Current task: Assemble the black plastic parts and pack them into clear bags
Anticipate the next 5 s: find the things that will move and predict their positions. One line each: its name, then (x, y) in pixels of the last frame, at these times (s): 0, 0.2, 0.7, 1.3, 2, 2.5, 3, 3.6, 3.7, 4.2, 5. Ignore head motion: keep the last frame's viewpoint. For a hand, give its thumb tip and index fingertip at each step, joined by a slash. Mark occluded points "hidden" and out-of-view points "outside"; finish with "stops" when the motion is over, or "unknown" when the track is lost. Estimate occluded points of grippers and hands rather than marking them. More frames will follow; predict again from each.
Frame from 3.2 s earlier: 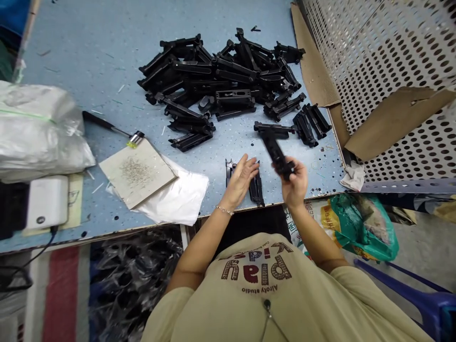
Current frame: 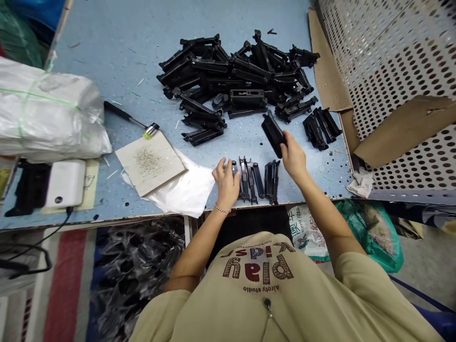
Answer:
black plastic folding stand: (241, 179) hidden hidden hidden hidden (269, 164) stops
black plastic folding stand: (274, 134) (243, 161) (248, 188) (235, 179) (244, 190) (237, 179) hidden hidden hidden (254, 173) (254, 173)
black plastic folding stand: (316, 131) (316, 131) (316, 131) (316, 131) (316, 131) (315, 125) (251, 170) (240, 179) (237, 176) (220, 177) (222, 201)
left hand: (245, 170)/(235, 158) (250, 166)/(231, 143) (256, 183)/(247, 160) (240, 172)/(236, 156) (249, 189)/(247, 173) (233, 174)/(226, 162) (253, 171)/(253, 166) (249, 170)/(247, 171) (243, 165)/(243, 169) (229, 173)/(224, 165) (229, 185)/(241, 188)
right hand: (281, 145)/(279, 132) (257, 179)/(252, 162) (260, 160)/(260, 175) (247, 194)/(253, 199) (252, 190)/(260, 191) (312, 135)/(317, 125) (267, 175)/(260, 164) (252, 178)/(258, 188) (247, 198)/(255, 198) (248, 190)/(249, 193) (245, 198)/(235, 182)

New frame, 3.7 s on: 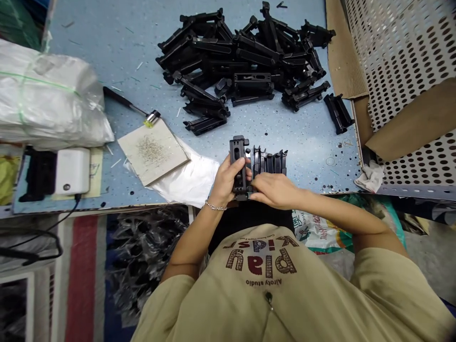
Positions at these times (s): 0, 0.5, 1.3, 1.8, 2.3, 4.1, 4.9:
black plastic folding stand: (239, 168) (222, 169) (223, 194) (211, 171) (166, 172) hidden hidden
clear plastic bag: hidden hidden hidden (199, 173) (194, 187) (150, 252) hidden
left hand: (246, 158)/(246, 161) (231, 166)/(226, 157) (231, 178)/(243, 181) (202, 184)/(201, 186) (190, 181)/(192, 184) (169, 230)/(168, 225) (205, 182)/(200, 185)
right hand: (249, 191)/(258, 191) (251, 183)/(251, 187) (248, 191)/(238, 175) (233, 188)/(236, 182) (203, 175)/(205, 179) (209, 192)/(210, 193) (218, 176)/(223, 182)

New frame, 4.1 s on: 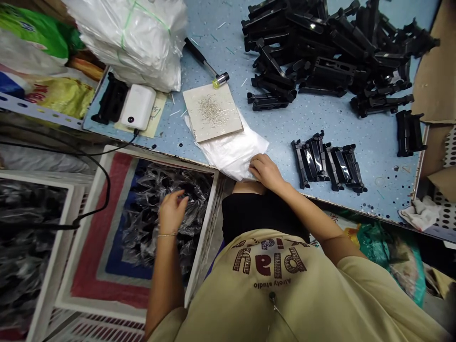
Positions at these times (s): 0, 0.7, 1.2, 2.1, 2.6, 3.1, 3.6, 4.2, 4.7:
black plastic folding stand: (317, 158) (317, 158) (317, 158) (317, 158) (315, 144) (295, 162) (303, 164) (272, 170) (259, 167)
black plastic folding stand: (302, 163) (302, 163) (294, 164) (282, 156) hidden hidden hidden hidden hidden
clear plastic bag: hidden (254, 151) (256, 148) (283, 153) hidden hidden hidden hidden hidden
left hand: (207, 188)/(206, 184) (253, 156)/(244, 158) (260, 158)/(266, 147) (279, 187)/(296, 170) unknown
right hand: (248, 168)/(247, 169) (267, 154)/(267, 162) (297, 179)/(299, 162) (286, 167)/(284, 159) (303, 148)/(308, 136) (291, 169)/(287, 168) (300, 179)/(310, 168) (281, 171)/(270, 178) (270, 171)/(264, 169)

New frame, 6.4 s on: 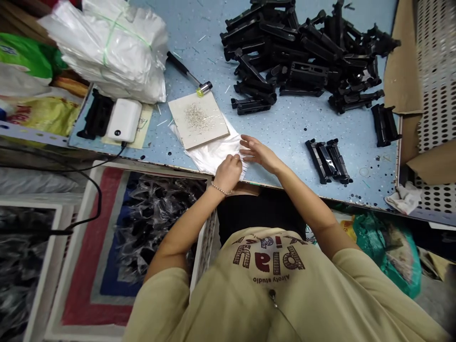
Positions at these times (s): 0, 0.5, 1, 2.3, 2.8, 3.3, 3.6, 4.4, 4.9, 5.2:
black plastic folding stand: (318, 161) (318, 161) (321, 149) (294, 149) hidden hidden hidden hidden hidden hidden
black plastic folding stand: (337, 161) (337, 161) (337, 161) (337, 161) (324, 152) (295, 154) (298, 155) (258, 147) (254, 166) (243, 155)
clear plastic bag: (229, 155) (243, 157) (271, 159) (285, 149) hidden hidden hidden hidden hidden hidden
clear plastic bag: hidden hidden hidden hidden hidden hidden (239, 155) (237, 158) (243, 155) (250, 154)
left hand: (239, 165)/(243, 165) (245, 156)/(242, 159) (256, 157)/(254, 157) (288, 184)/(293, 167) unknown
right hand: (248, 141)/(241, 136) (265, 157)/(262, 160) (300, 158)/(302, 155) (286, 176)/(281, 169) (313, 152)/(321, 140) (295, 170)/(298, 158) (297, 167)/(300, 158) (266, 159)/(260, 162) (263, 165)/(250, 177) (248, 171)/(243, 167)

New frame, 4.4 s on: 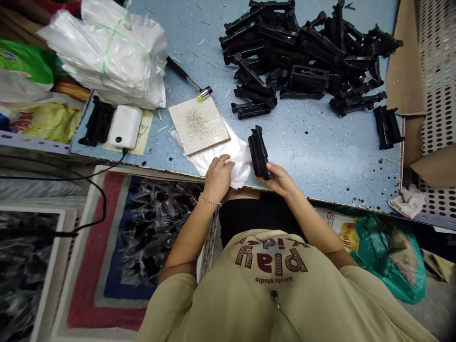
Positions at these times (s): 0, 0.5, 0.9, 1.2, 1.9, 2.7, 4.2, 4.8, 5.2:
black plastic folding stand: (259, 153) (256, 172) (244, 161) (218, 173) hidden hidden hidden hidden hidden
black plastic folding stand: (254, 96) (254, 96) (254, 96) (254, 96) (254, 96) (254, 96) (310, 157) (303, 158) (318, 167)
flat stack of clear bags: (229, 155) (229, 155) (229, 155) (229, 155) (229, 155) (216, 164) (230, 160) stops
clear plastic bag: (238, 163) (244, 161) (251, 160) (228, 176) (168, 218) hidden hidden hidden hidden
left hand: (227, 167)/(235, 164) (231, 171)/(241, 154) (252, 186)/(252, 163) (227, 184)/(226, 175) (172, 199)/(168, 193) (189, 142)/(197, 124) (308, 168)/(301, 146) (299, 144)/(289, 143) (305, 161)/(305, 155)
right hand: (267, 165)/(261, 168) (264, 171)/(251, 183) (249, 178)/(244, 173) (250, 176)/(246, 166) (229, 165)/(220, 163) (214, 163)/(208, 141) (305, 164)/(305, 163) (283, 189)/(289, 189) (383, 128)/(399, 122)

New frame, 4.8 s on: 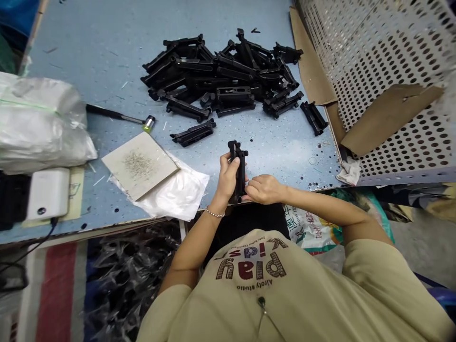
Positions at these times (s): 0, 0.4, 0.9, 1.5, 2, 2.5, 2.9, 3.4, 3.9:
black plastic folding stand: (314, 118) (311, 114) (252, 155) (228, 164) (247, 172) (245, 184) stops
black plastic folding stand: (237, 172) (262, 172) (254, 162) stops
black plastic folding stand: (286, 105) (286, 105) (286, 105) (286, 105) (285, 104) (253, 146) (242, 155) (224, 153) (247, 177)
left hand: (238, 157)/(233, 157) (259, 166)/(257, 161) (259, 159)/(245, 139) (232, 152)/(222, 147) (245, 168)/(242, 159) (254, 155)/(252, 136) (246, 159)/(244, 152) (233, 157)/(215, 144) (233, 171)/(227, 161)
right hand: (239, 202)/(249, 198) (312, 120)/(321, 112) (267, 158)/(263, 149) (237, 193)/(243, 186) (279, 104)/(275, 102) (262, 136)/(256, 140) (254, 131)/(253, 153) (232, 178)/(242, 189) (266, 103)/(264, 103)

